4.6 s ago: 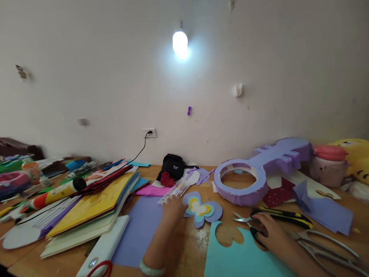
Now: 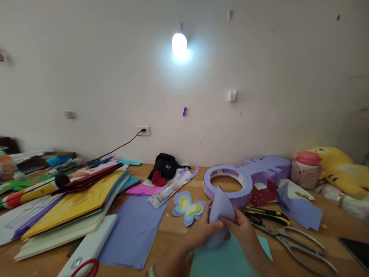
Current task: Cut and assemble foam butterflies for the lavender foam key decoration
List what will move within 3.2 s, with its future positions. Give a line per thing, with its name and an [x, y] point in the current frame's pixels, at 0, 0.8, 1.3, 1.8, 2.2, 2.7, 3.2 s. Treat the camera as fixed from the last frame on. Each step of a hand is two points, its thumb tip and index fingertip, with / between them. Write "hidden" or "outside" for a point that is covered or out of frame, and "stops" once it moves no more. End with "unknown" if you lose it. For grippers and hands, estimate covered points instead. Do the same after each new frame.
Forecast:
lavender foam piece (plain butterfly shape): [220, 215] [216, 214] [216, 215] [216, 224] [218, 235] [219, 217] [227, 211]
left hand: [224, 222]/[219, 201] [222, 216]/[218, 214] [223, 215]/[218, 216] [208, 204]/[206, 213] [203, 197]/[202, 209] [228, 228]/[221, 238] [233, 239]/[216, 259]
right hand: [220, 217]/[220, 210] [223, 211]/[223, 217] [224, 211]/[224, 215] [224, 217]/[227, 221] [226, 224]/[230, 227] [230, 207]/[230, 210] [235, 203]/[235, 207]

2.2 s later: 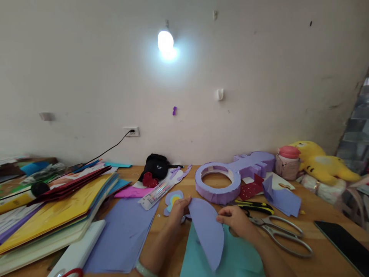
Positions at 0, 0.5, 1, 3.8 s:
lavender foam piece (plain butterfly shape): [208, 229] [209, 212] [216, 206] hidden
left hand: [193, 195]/[192, 206] [216, 222]/[210, 233] [222, 231]/[206, 253] unknown
right hand: [215, 219]/[219, 221] [219, 202]/[219, 205] [223, 198]/[223, 202] [235, 213]/[236, 213]

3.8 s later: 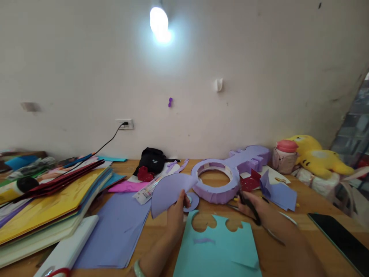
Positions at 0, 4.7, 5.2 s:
black-handled scissors: [246, 203] [208, 212] [207, 212]
right hand: [232, 207]/[232, 207] [204, 211]/[208, 223] [201, 211]/[208, 222]

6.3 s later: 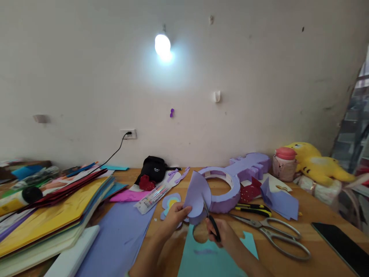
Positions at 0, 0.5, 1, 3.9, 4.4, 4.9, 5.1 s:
black-handled scissors: [210, 219] [211, 220] hidden [216, 229] [215, 226] [213, 221] [214, 221]
lavender foam piece (plain butterfly shape): [197, 196] [199, 196] [196, 199] hidden hidden hidden [194, 217]

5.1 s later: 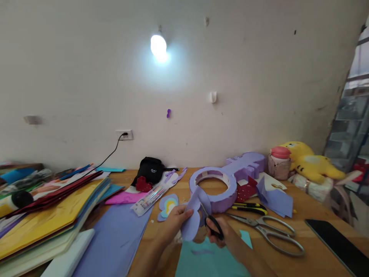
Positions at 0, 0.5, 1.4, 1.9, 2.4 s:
black-handled scissors: [210, 221] [211, 220] [210, 224] [209, 226] [223, 250]
lavender foam piece (plain butterfly shape): [191, 217] [188, 215] [183, 213] [181, 213] [174, 193]
left hand: [195, 210]/[194, 216] [191, 207]/[189, 212] [185, 203]/[181, 206] [182, 202]/[178, 204] [176, 195]/[170, 191]
right hand: [205, 216]/[209, 233] [205, 218]/[211, 233] [201, 222]/[214, 236] [200, 231]/[216, 240] [224, 250]/[235, 252]

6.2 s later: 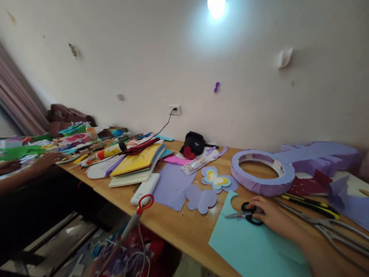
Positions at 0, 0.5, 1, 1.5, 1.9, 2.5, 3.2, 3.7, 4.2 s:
black-handled scissors: [247, 214] [255, 212] [288, 189] [291, 195] [267, 202] hidden hidden hidden hidden
teal foam sheet with cutouts: [254, 246] [254, 246] [254, 246] [259, 236] [262, 237] [257, 214] [264, 185] [268, 189] [272, 219]
right hand: [254, 215]/[246, 210] [252, 202]/[251, 208] [295, 182]/[290, 183] [299, 184]/[288, 185] [272, 194]/[271, 197] [270, 197]/[264, 195] [288, 184]/[283, 184] [290, 188]/[292, 183] [293, 266]/[294, 272]

